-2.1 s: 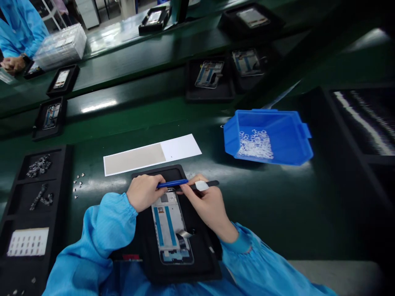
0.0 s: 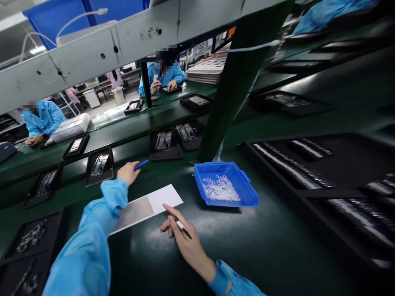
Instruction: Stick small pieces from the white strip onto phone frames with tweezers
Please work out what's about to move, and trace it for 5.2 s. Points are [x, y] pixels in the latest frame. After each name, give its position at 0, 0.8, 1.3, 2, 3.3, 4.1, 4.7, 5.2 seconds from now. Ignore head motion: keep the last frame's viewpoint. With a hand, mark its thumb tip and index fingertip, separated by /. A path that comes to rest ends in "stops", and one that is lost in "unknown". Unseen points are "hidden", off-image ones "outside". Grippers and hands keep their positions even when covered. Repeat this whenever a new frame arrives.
blue pen-shaped tool: [141, 164] [118, 221] outside [69, 279] outside [105, 281] [116, 250] [131, 239]
black tweezers with white wrap: [180, 225] [178, 215] [173, 227] [164, 246] [166, 245] [164, 259] [174, 250] [212, 207]
black tray with phone frame: [165, 144] [149, 192] outside outside stops
left hand: [137, 169]/[136, 162] [119, 219]/[121, 215] outside [62, 287]/[65, 274] [48, 280]/[66, 292] [130, 262]/[127, 266] [133, 247]/[129, 249] [147, 239]/[144, 236]
right hand: [169, 215]/[161, 205] [169, 213]/[167, 204] [161, 225]/[161, 214] [153, 245]/[152, 237] [154, 242]/[154, 235] [145, 257]/[147, 244] [161, 246]/[160, 239] [202, 200]/[196, 191]

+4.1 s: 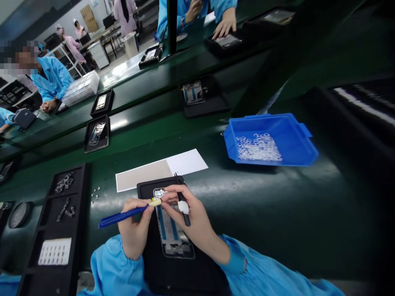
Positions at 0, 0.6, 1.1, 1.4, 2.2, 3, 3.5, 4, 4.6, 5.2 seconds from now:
blue pen-shaped tool: [127, 215] [135, 195] [148, 189] [150, 186] [157, 187] [168, 209] [173, 226] [172, 180] [175, 180] [164, 192]
black tweezers with white wrap: [183, 204] [194, 198] [246, 162] [188, 188] [186, 189] [177, 196] [212, 171] [186, 150] [183, 149] [195, 197]
left hand: [149, 204]/[146, 206] [151, 193]/[147, 195] [164, 189]/[160, 187] [165, 187]/[162, 185] [170, 186]/[166, 185] [153, 204]/[160, 204] [152, 208]/[165, 204] [166, 179]/[165, 166] [168, 179]/[169, 168] [162, 194]/[163, 199]
right hand: [163, 201]/[165, 192] [180, 194]/[180, 188] [233, 154]/[227, 146] [180, 186]/[173, 183] [182, 188]/[173, 183] [179, 198]/[166, 195] [196, 164]/[192, 164] [173, 150]/[178, 153] [170, 150]/[177, 153] [177, 194]/[183, 204]

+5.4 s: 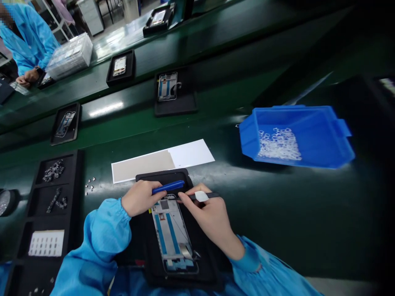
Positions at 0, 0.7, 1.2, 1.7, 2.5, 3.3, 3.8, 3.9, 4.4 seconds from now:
blue pen-shaped tool: [168, 187] [169, 187] [172, 190] [174, 192] [172, 191] [91, 177] [116, 115] [126, 112] [114, 142]
black tweezers with white wrap: [199, 197] [196, 195] [195, 196] [196, 197] [202, 198] [228, 175] [191, 174] [190, 173] [200, 170]
black tray with phone frame: [176, 231] [176, 231] [176, 231] [176, 231] [176, 231] [127, 162] [92, 118] stops
black tray with phone frame: [175, 91] [175, 91] [175, 91] [175, 91] [175, 91] [175, 91] [175, 91] [148, 91] [184, 141]
left hand: [165, 192]/[163, 197] [165, 192]/[163, 197] [164, 195]/[165, 194] [164, 195]/[164, 193] [164, 194]/[164, 193] [101, 181]/[96, 167] [115, 117]/[111, 120] [129, 116]/[125, 119] [126, 149]/[125, 145]
right hand: [180, 192]/[185, 199] [178, 192]/[183, 200] [178, 191]/[184, 200] [179, 192]/[190, 203] [182, 193]/[187, 201] [210, 165]/[200, 155] [185, 168]/[175, 161] [185, 168]/[175, 162] [193, 164]/[185, 157]

